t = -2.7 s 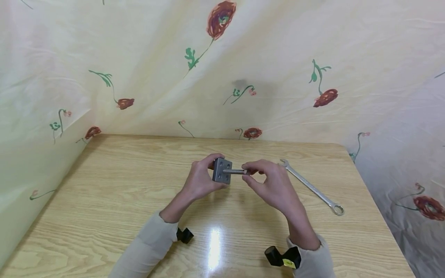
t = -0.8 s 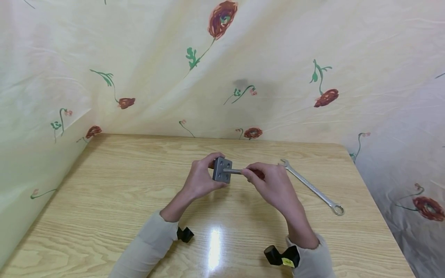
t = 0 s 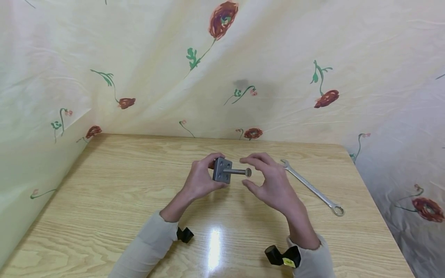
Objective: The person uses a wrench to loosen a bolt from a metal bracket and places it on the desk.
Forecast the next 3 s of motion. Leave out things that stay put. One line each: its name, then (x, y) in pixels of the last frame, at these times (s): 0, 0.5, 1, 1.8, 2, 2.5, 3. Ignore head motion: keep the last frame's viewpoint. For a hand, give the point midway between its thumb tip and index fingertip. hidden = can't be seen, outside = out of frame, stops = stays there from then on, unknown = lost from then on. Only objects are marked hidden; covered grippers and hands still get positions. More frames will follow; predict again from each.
square gray metal bracket with holes: (222, 171) (222, 171) (223, 171) (220, 168) (220, 167) (214, 164) (200, 162)
silver hex bolt: (238, 171) (238, 172) (238, 172) (237, 170) (237, 169) (257, 158) (246, 165)
left hand: (233, 171) (233, 172) (234, 172) (232, 170) (231, 169) (224, 165) (210, 164)
right hand: (249, 172) (251, 174) (253, 173) (252, 173) (253, 170) (270, 160) (259, 165)

